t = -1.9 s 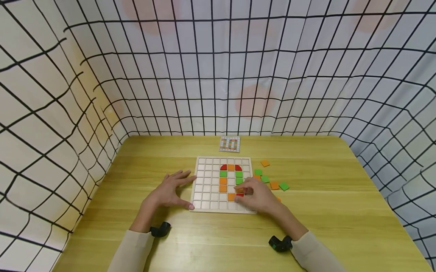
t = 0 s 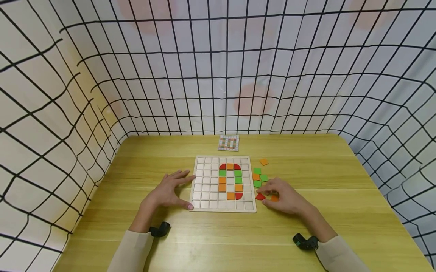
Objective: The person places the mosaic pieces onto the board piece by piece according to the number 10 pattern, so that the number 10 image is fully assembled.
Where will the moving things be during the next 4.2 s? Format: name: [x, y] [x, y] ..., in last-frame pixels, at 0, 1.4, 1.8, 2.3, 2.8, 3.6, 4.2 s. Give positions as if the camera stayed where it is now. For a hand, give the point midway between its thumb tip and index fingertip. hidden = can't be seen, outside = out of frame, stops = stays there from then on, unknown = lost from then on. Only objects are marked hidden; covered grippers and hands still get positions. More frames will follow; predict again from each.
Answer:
red quarter-circle tile: [260, 196] [247, 190] [237, 190] [225, 194] stops
right hand: [262, 197] [251, 192] [239, 192] [228, 195] [225, 198] [232, 190] [263, 182]

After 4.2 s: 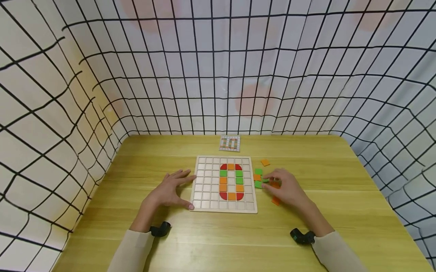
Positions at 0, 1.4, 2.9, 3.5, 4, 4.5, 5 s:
orange square tile: [276, 201] [274, 195] [214, 165] [202, 166] stops
right hand: [264, 183] [276, 195] [216, 165] [206, 166] [204, 166] [214, 164] [244, 169]

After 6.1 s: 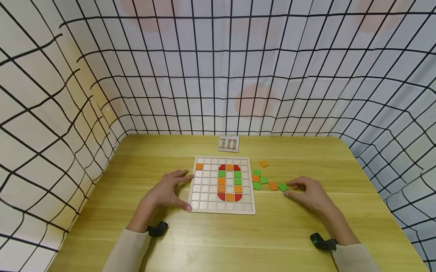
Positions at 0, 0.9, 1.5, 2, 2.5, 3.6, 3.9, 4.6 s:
green square tile: [283, 187] [283, 186] [281, 183] [269, 174] [246, 166] [207, 166] stops
right hand: [288, 188] [286, 187] [284, 184] [272, 175] [250, 168] [211, 167] [211, 167] [229, 162]

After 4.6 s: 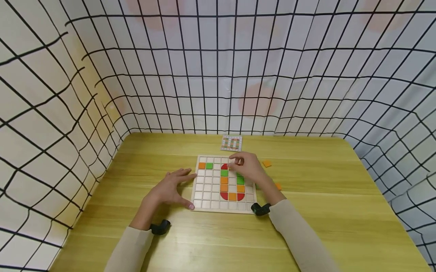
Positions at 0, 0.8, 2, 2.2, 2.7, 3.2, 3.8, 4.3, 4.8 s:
orange square tile: [266, 164] [267, 163] [272, 167] [272, 166] [268, 166] [252, 165] [228, 168] [212, 171] [209, 172]
right hand: [231, 162] [268, 163] [275, 167] [276, 167] [271, 167] [254, 167] [231, 170] [215, 172] [212, 173]

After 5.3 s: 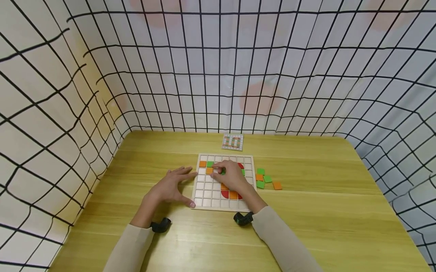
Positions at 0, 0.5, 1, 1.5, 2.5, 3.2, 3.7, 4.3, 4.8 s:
green square tile: [268, 179] [268, 179] [268, 179] [268, 179] [268, 179] [266, 176] [241, 171] [214, 175] [209, 178]
right hand: [214, 171] [227, 167] [254, 170] [269, 175] [272, 179] [270, 176] [246, 172] [217, 175] [213, 177]

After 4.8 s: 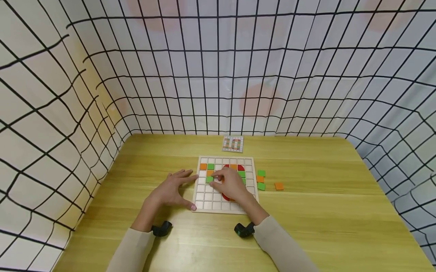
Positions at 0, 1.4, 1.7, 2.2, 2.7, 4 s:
orange square tile: [279, 187] [279, 187] [279, 187] [279, 186] [272, 182] [216, 183]
right hand: [213, 179] [271, 178] [278, 183] [283, 186] [276, 183] [220, 184]

